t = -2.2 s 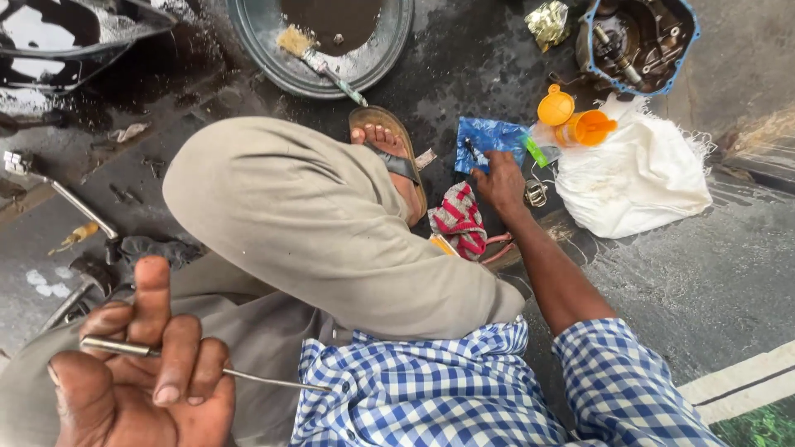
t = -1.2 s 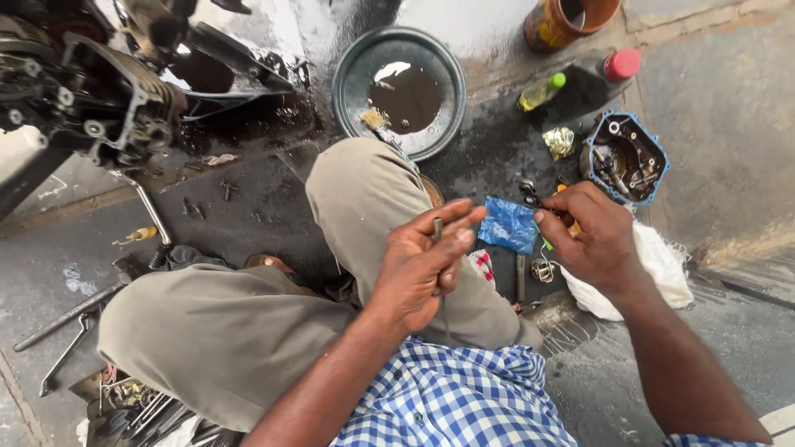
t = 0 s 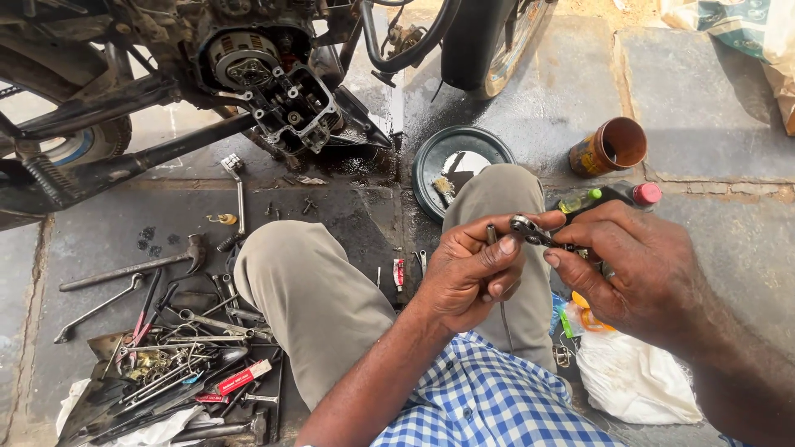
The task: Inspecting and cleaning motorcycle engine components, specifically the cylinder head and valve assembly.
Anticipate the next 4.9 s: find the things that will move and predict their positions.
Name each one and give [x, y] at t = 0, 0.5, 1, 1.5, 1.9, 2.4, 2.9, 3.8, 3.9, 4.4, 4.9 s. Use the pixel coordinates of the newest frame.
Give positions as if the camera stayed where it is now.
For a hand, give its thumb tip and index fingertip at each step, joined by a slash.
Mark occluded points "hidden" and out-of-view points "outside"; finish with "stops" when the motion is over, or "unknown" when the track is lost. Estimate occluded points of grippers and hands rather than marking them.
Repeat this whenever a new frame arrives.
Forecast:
dark metal rocker arm: [534, 232] [519, 234] [435, 206] [407, 217] [386, 226] [360, 237] [361, 242] [362, 251] [370, 251] [442, 238] [444, 224]
thin metal rod with cylindrical shaft end: [501, 293] [494, 291] [429, 267] [467, 273] [447, 261] [442, 265] [458, 304] [399, 303] [404, 308] [465, 297] [465, 290]
left hand: [511, 237]/[540, 222] [498, 238]/[516, 232] [415, 220]/[428, 213] [408, 235]/[412, 209] [361, 250]/[370, 233] [347, 260]/[360, 246] [405, 246]/[413, 235] [343, 263]/[361, 259] [353, 262]/[370, 258] [429, 252]/[438, 248] [446, 251]/[452, 241]
right hand: [552, 263]/[564, 243] [533, 265]/[541, 245] [495, 250]/[481, 233] [495, 267]/[499, 266] [503, 265]/[511, 264] [505, 259]/[502, 246] [462, 274]/[463, 271] [423, 303]/[420, 292] [428, 307]/[426, 297] [487, 306]/[488, 284] [484, 298]/[480, 293]

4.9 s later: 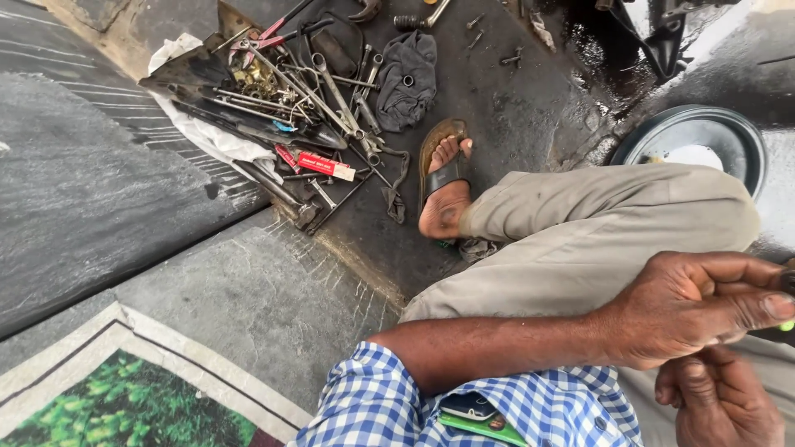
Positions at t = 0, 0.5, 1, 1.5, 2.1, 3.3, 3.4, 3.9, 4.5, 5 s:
dark metal rocker arm: [789, 277] outside [755, 265] [778, 271] [777, 241] hidden hidden outside [105, 332] hidden
thin metal rod with cylindrical shaft end: [710, 355] [737, 358] [767, 362] [785, 332] [775, 327] hidden hidden hidden outside hidden
left hand: [758, 309]/[769, 301] [766, 326]/[776, 320] [735, 273]/[763, 259] [756, 280]/[774, 264] [757, 248]/[773, 233] outside outside outside [47, 357]/[147, 297] unknown
right hand: [689, 364]/[681, 349] [692, 375]/[691, 364] [750, 377]/[777, 360] [766, 364]/outside [756, 361]/outside unknown

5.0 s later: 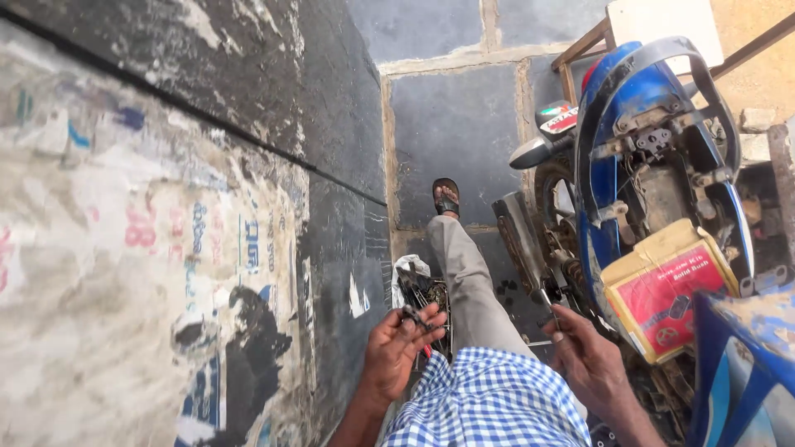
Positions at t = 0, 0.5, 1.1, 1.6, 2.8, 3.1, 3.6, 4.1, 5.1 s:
dark metal rocker arm: [415, 317] outside outside outside outside outside outside outside outside
thin metal rod with cylindrical shaft end: [549, 307] outside outside outside outside outside outside outside outside
left hand: [412, 314]/[422, 312] outside outside outside outside outside outside outside outside
right hand: [555, 335]/[553, 304] [476, 44]/[470, 30] outside outside outside outside outside outside outside

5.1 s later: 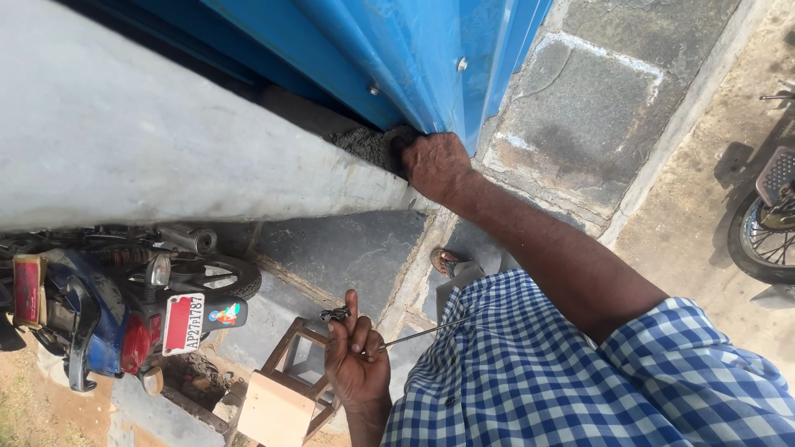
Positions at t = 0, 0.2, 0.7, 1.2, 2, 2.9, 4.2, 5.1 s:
dark metal rocker arm: [334, 314] [329, 328] [328, 338] [363, 284] [296, 345] [36, 402] outside outside
thin metal rod with cylindrical shaft end: [410, 337] [400, 347] [401, 350] [443, 310] [362, 373] [76, 428] outside outside
left hand: [324, 324]/[340, 326] [321, 337]/[341, 314] [323, 346]/[341, 319] [356, 298]/[368, 288] [286, 359]/[302, 358] [45, 416]/[30, 405] outside outside
right hand: [417, 171]/[418, 161] [415, 164]/[404, 143] [431, 164]/[431, 166] [486, 194]/[477, 207] [385, 363]/[388, 361] [80, 397]/[76, 395] outside outside

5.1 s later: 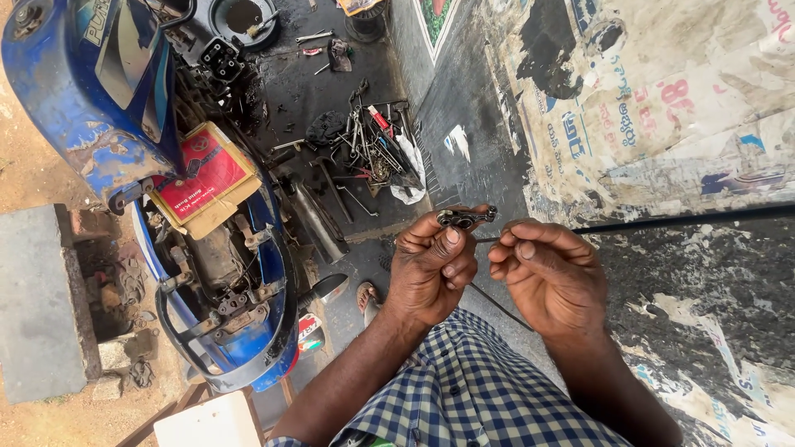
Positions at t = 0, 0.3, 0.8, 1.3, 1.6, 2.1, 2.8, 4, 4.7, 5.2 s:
dark metal rocker arm: [467, 217] [470, 219] [473, 226] [481, 240] [489, 247] [495, 251] [492, 244] [499, 236] [485, 233] [477, 238]
thin metal rod with cylindrical shaft end: [494, 302] [496, 304] [492, 309] [494, 323] [491, 318] [482, 320] [475, 315] [468, 314] [469, 322] [455, 316]
left hand: [453, 233]/[468, 215] [457, 236]/[473, 216] [459, 242]/[478, 221] [462, 255]/[472, 235] [471, 265]/[477, 242] [476, 268]/[483, 249] [474, 262]/[478, 251] [482, 258]/[485, 246] [470, 248]/[473, 239] [466, 250]/[471, 248]
right hand: [530, 249]/[524, 231] [524, 251]/[520, 235] [520, 252]/[515, 241] [506, 270]/[512, 262] [497, 270]/[508, 262] [500, 266]/[509, 258] [497, 259]/[505, 249] [506, 253]/[514, 242] [499, 251]/[506, 242] [577, 230]/[581, 231]

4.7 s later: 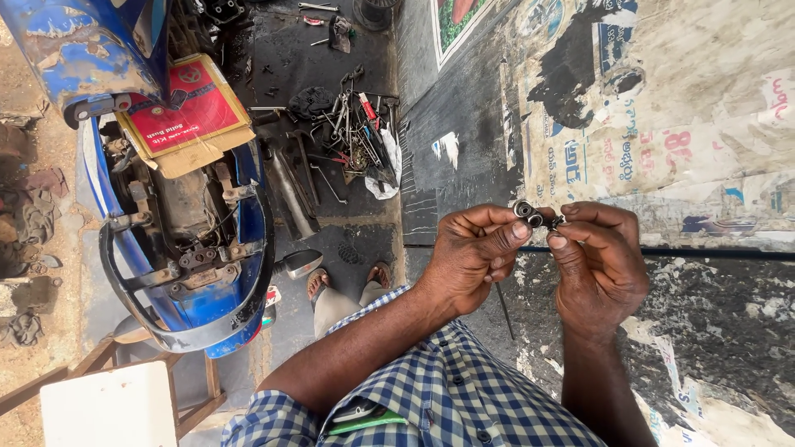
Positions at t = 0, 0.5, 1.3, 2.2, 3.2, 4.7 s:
dark metal rocker arm: [538, 217] [522, 223] [468, 90] outside outside outside
thin metal rod with cylindrical shaft end: [502, 300] [484, 294] [476, 142] outside outside outside
left hand: [518, 230]/[520, 223] [508, 233]/[513, 232] [457, 95]/[458, 95] outside outside outside
right hand: [550, 236]/[561, 228] [608, 233]/[613, 234] [549, 111]/[544, 94] outside outside outside

